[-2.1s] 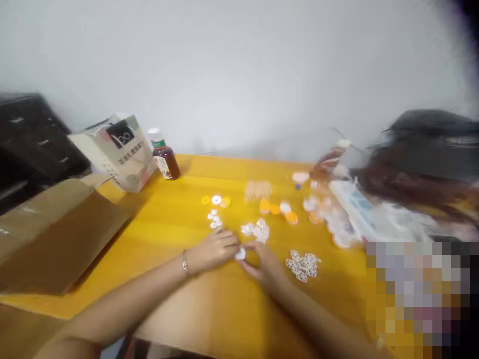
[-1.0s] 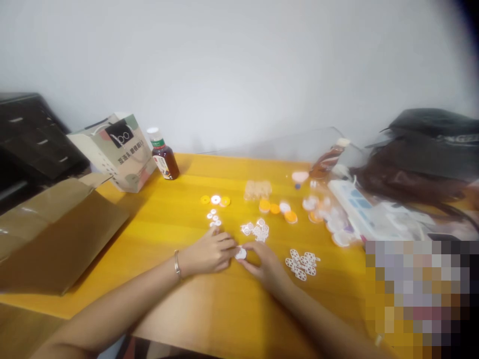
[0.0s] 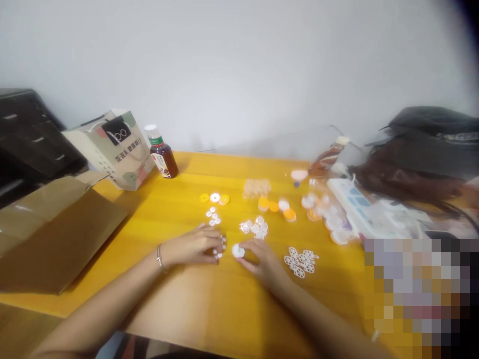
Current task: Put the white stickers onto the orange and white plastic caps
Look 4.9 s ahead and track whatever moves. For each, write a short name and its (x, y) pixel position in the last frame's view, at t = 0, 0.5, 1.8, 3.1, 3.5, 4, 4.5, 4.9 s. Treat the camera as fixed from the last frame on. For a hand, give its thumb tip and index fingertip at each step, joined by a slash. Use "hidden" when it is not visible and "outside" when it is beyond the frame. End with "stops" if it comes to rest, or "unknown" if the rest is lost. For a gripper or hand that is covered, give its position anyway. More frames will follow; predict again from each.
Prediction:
left hand: (219, 262)/(220, 256) (223, 252)/(223, 255) (237, 257)/(239, 254) (234, 251)/(238, 251) (238, 250)/(240, 252) (237, 247)/(243, 246) stops
right hand: (240, 257)/(238, 249) (240, 258)/(238, 247) (241, 258)/(237, 247) (242, 257)/(237, 245) (242, 257)/(238, 244) (241, 256)/(241, 242) (244, 252)/(245, 236) (243, 253)/(244, 238)

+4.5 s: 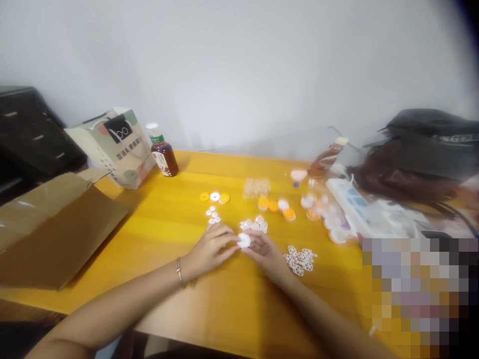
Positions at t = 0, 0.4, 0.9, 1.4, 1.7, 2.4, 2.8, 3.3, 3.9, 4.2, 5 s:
white plastic cap: (243, 240) (243, 242) (245, 240) (244, 243) (244, 243) (246, 241) (246, 241) (246, 241) (246, 245) (245, 247) (244, 252)
orange plastic cap: (263, 203) (263, 203) (263, 203) (263, 203) (265, 204) (232, 225) (235, 230) (237, 233) (244, 244) (243, 246) (242, 250)
left hand: (238, 247)/(243, 241) (239, 245)/(242, 243) (237, 244)/(244, 241) (266, 211)/(274, 200) (267, 207)/(272, 198) (229, 230)/(235, 218) (232, 235)/(239, 222) (236, 238)/(242, 225) (241, 251)/(252, 236) (241, 252)/(251, 239) (239, 256)/(248, 245)
right hand: (244, 250)/(244, 234) (242, 250)/(244, 236) (244, 248)/(245, 234) (244, 252)/(245, 237) (243, 252)/(244, 237) (244, 250)/(246, 236) (245, 249)/(246, 235) (245, 248)/(247, 234) (244, 252)/(244, 238) (243, 255)/(243, 240) (243, 258)/(243, 245)

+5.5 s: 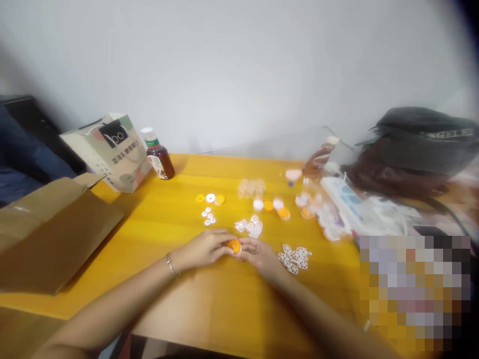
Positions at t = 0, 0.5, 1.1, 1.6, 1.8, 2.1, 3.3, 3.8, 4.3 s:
orange plastic cap: (234, 246) (235, 243) (236, 246) (236, 247) (234, 245) (226, 249) (226, 269) stops
left hand: (232, 250)/(241, 243) (236, 246)/(239, 248) (235, 249)/(242, 245) (233, 251)/(243, 244) (234, 250)/(242, 242) (228, 259)/(233, 249) (236, 245)/(236, 243) (234, 243)/(238, 244) (233, 239)/(232, 241)
right hand: (235, 254)/(234, 244) (236, 253)/(234, 246) (236, 255)/(236, 245) (236, 255)/(236, 243) (236, 254)/(236, 243) (238, 252)/(239, 238) stops

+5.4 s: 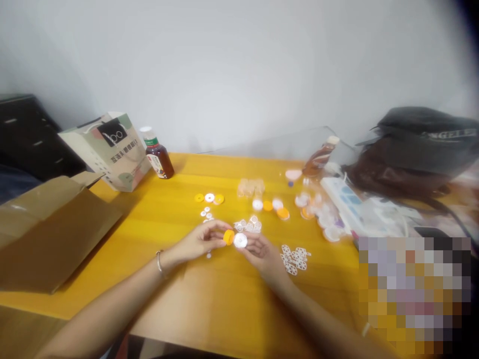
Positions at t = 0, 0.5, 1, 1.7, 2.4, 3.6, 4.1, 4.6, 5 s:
white plastic cap: (240, 240) (238, 247) (236, 251) (236, 254) (235, 253) hidden hidden hidden hidden
orange plastic cap: (229, 236) (234, 247) (235, 250) (234, 252) (234, 251) (238, 271) (242, 260) stops
white perforated round sticker: hidden hidden hidden hidden hidden (297, 249) (267, 226) (251, 237) (248, 238)
left hand: (227, 242)/(232, 230) (232, 252)/(244, 241) (231, 253)/(242, 242) (228, 255)/(244, 246) (233, 260)/(245, 246) (238, 278)/(247, 264) (248, 277)/(249, 246) (237, 231)/(244, 226) (240, 232)/(241, 231)
right hand: (239, 248)/(241, 236) (236, 255)/(238, 242) (237, 257)/(237, 245) (236, 259)/(234, 247) (237, 258)/(231, 245) (297, 248)/(300, 250) (267, 227)/(271, 230) (252, 232)/(253, 234) (248, 237)/(250, 242)

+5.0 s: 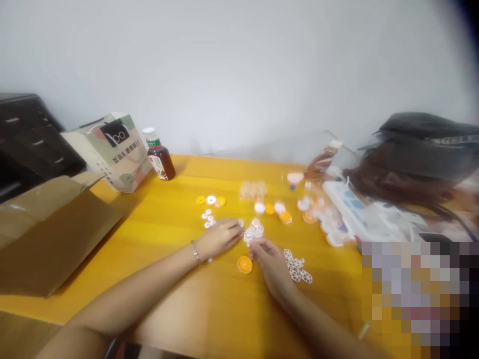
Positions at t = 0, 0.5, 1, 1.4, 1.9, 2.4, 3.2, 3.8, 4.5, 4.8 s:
white round sticker: (241, 232) (239, 233) (240, 232) (243, 232) (245, 240) (246, 241) (248, 243) (248, 244) hidden hidden
left hand: (242, 235)/(243, 234) (240, 238)/(241, 232) (243, 237)/(245, 233) (243, 233)/(247, 228) (245, 244)/(250, 237) (246, 242)/(252, 237) (248, 239)/(251, 235) (244, 239)/(254, 241) (238, 233)/(243, 231) (237, 233)/(239, 236)
right hand: (250, 241)/(252, 246) (252, 240)/(254, 244) (253, 241)/(254, 243) (253, 241)/(255, 243) (251, 245)/(249, 243) (254, 245)/(251, 242) (254, 243)/(251, 245) (254, 244)/(253, 241) (254, 242)/(259, 236) (254, 243)/(257, 236)

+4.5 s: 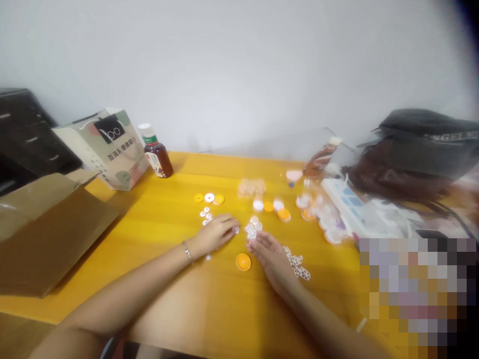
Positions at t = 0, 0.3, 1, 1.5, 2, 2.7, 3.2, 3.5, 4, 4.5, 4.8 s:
orange plastic cap: (243, 261) (243, 261) (243, 261) (243, 261) (243, 261) (243, 261) (243, 261) (243, 261) (243, 261) (244, 253) (243, 250)
white perforated round sticker: (251, 236) (250, 236) (248, 235) (244, 240) (241, 245) (243, 241) (244, 240) (243, 240) (244, 238) (243, 243) (243, 245)
white round sticker: (236, 229) (236, 233) (236, 227) (237, 231) (239, 243) (242, 239) (244, 238) (243, 238) (243, 236) (243, 242) (243, 244)
left hand: (236, 231)/(242, 229) (236, 231)/(238, 234) (238, 231)/(241, 228) (239, 237)/(248, 229) (240, 249)/(252, 244) (241, 246)/(255, 232) (246, 238)/(245, 238) (245, 239)/(246, 237) (246, 236)/(245, 236) (245, 245)/(248, 243) (243, 247)/(248, 247)
right hand: (253, 240)/(257, 234) (252, 240)/(256, 234) (251, 242)/(253, 233) (248, 246)/(251, 234) (245, 254)/(251, 240) (246, 249)/(253, 236) (244, 249)/(253, 237) (244, 248)/(252, 237) (247, 246)/(252, 237) (241, 256)/(245, 251) (240, 255)/(242, 248)

